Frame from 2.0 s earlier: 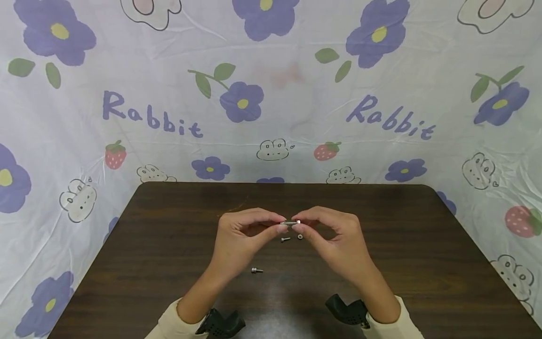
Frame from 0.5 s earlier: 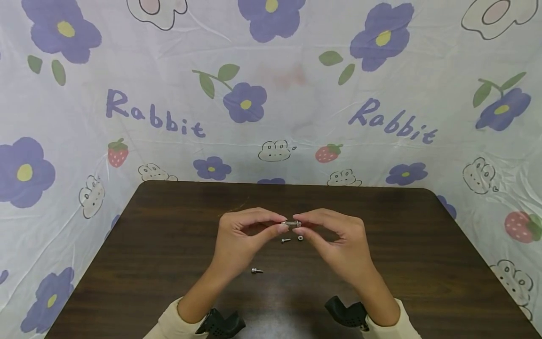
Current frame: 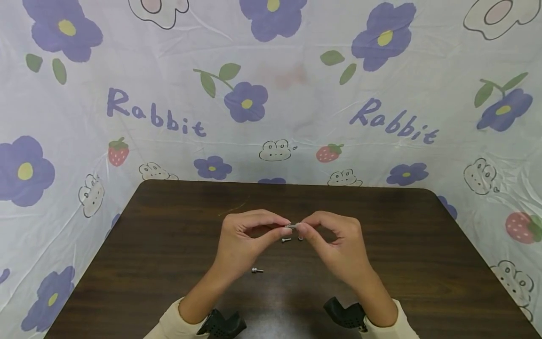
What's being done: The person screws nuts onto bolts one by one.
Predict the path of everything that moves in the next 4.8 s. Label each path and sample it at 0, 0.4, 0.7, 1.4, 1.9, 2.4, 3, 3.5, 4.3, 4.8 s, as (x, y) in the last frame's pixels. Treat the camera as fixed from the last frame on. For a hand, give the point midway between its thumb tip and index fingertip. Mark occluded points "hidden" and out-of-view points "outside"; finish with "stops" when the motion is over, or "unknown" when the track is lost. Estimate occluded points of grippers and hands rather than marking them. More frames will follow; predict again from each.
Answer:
right hand: (300, 224) (305, 227) (309, 217) (297, 222) (298, 225) (303, 228) (298, 217) (297, 223) (299, 218) (297, 223)

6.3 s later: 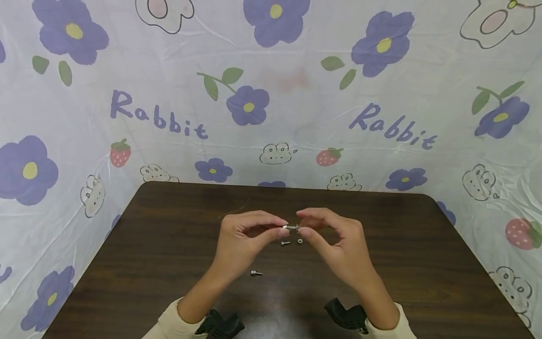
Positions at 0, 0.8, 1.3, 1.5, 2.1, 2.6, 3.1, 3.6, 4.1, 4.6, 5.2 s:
right hand: (301, 218) (298, 225) (298, 228) (300, 229) (297, 223) (295, 228) (298, 232) (299, 221) (297, 226) (296, 227) (298, 223)

